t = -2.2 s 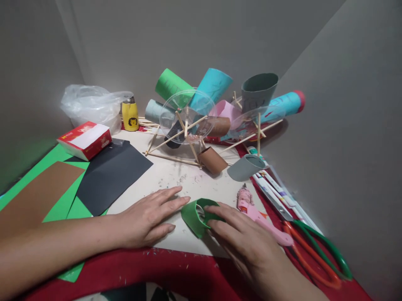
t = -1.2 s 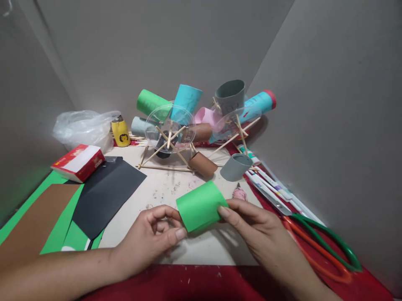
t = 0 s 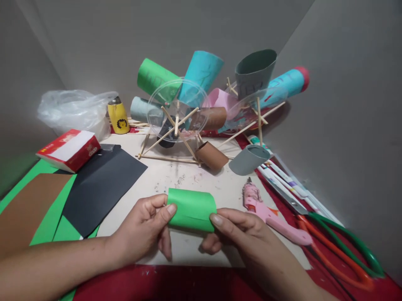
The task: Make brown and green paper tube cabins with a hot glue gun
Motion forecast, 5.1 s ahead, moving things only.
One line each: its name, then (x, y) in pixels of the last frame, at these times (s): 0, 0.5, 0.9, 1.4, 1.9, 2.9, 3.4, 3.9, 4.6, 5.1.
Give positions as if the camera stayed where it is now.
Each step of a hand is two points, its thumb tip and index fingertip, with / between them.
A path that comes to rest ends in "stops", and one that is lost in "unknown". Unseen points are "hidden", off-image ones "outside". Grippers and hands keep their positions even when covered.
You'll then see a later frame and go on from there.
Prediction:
green paper tube: (192, 210) (193, 208) (192, 208) (192, 211) (189, 208) (181, 224) stops
brown paper tube: (211, 157) (211, 157) (211, 157) (211, 157) (211, 157) (211, 157) (204, 157) (232, 191) (240, 214) (240, 205)
left hand: (180, 205)/(184, 218) (181, 209)/(182, 218) (178, 207)/(184, 216) (177, 205)/(176, 222) (174, 222)/(175, 239) (169, 253)/(181, 246) (171, 250)/(182, 243) (169, 250)/(181, 247) (171, 249)/(183, 242) (167, 244)/(181, 243)
right hand: (209, 214)/(203, 231) (209, 209)/(203, 228) (208, 212)/(207, 236) (210, 213)/(209, 239) (206, 218)/(207, 243) (247, 194)/(245, 173) (205, 166)/(208, 135) (227, 209)/(258, 166) (221, 226)/(269, 173) (245, 218)/(242, 172)

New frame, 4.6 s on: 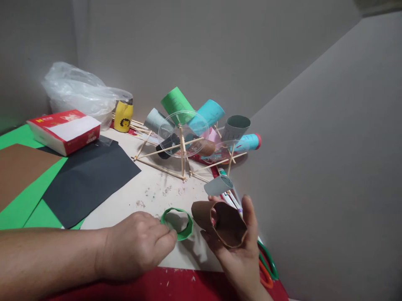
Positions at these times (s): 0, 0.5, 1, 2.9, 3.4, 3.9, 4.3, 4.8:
green paper tube: (177, 224) (177, 223) (177, 221) (184, 204) (170, 202) (172, 204) (187, 199) (184, 192)
brown paper tube: (219, 222) (219, 216) (221, 221) (217, 213) (203, 214) (192, 213) (190, 213) (185, 212)
left hand: (171, 243)/(176, 240) (167, 238)/(175, 240) (169, 239)/(175, 239) (169, 190)/(167, 193) (171, 183)/(167, 183) (173, 186)/(165, 192) (178, 184)/(168, 189) (174, 180)/(165, 187)
right hand: (207, 229)/(243, 195) (226, 224)/(223, 192) (214, 229)/(230, 193) (212, 228)/(246, 200) (213, 226)/(239, 197) (204, 225)/(217, 194) (204, 224)/(214, 195) (202, 224)/(203, 196)

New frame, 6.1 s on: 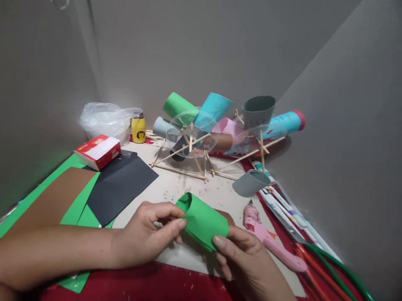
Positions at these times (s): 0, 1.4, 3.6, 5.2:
green paper tube: (202, 222) (204, 275) (210, 257) (200, 259)
left hand: (186, 223)/(187, 229) (183, 271)/(170, 284) (182, 249)/(168, 245) (181, 241)/(185, 251)
right hand: (212, 237)/(207, 240) (214, 265)/(217, 261) (209, 244)/(209, 246) unknown

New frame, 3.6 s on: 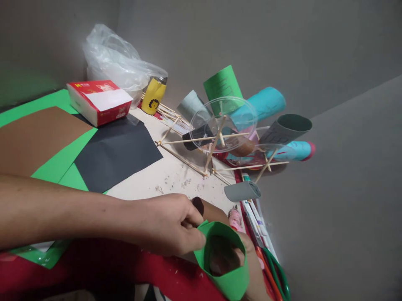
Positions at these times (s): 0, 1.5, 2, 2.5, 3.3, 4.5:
green paper tube: (222, 258) (223, 263) (223, 269) (219, 254) (207, 226) (210, 242)
left hand: (200, 247)/(185, 240) (197, 237)/(198, 248) (197, 246)/(187, 255) (198, 230)/(191, 235) (219, 223)/(207, 228) (206, 216)/(206, 216)

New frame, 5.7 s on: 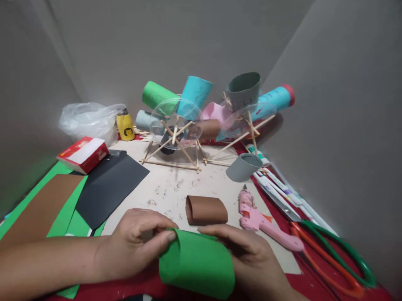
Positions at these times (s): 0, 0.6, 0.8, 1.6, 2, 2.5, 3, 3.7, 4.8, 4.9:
green paper tube: (197, 263) (200, 246) (194, 249) (193, 258) (201, 237) (186, 223) (189, 215) (190, 217) (184, 204) (183, 202)
left hand: (174, 234)/(180, 238) (171, 233)/(172, 243) (168, 236)/(160, 254) (168, 234)/(167, 253) (173, 212)/(170, 233) (176, 216)/(166, 234) (179, 219)/(178, 237) (179, 222)/(177, 242) (170, 198)/(173, 207) (168, 195)/(170, 203)
right hand: (204, 245)/(198, 240) (199, 243)/(202, 235) (195, 243)/(200, 236) (198, 245)/(197, 240) (229, 243)/(212, 227) (219, 227)/(205, 214) (206, 221)/(221, 253) (205, 220)/(224, 252) (226, 216)/(212, 227) (231, 216)/(218, 222)

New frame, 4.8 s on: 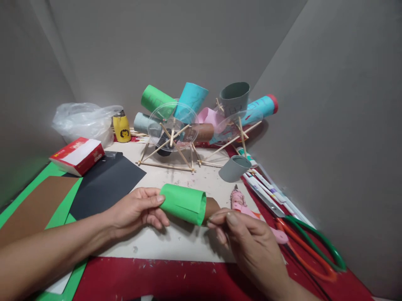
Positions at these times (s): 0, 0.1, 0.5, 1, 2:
green paper tube: (183, 204) (182, 202) (187, 220) (189, 228) (199, 238)
left hand: (170, 198)/(171, 207) (167, 195)/(169, 203) (171, 207)/(174, 215) (173, 213)/(177, 224) (171, 228)/(178, 230)
right hand: (222, 213)/(209, 224) (227, 213)/(214, 220) (217, 224)/(211, 213) (222, 234)/(204, 229) (207, 225)/(203, 221)

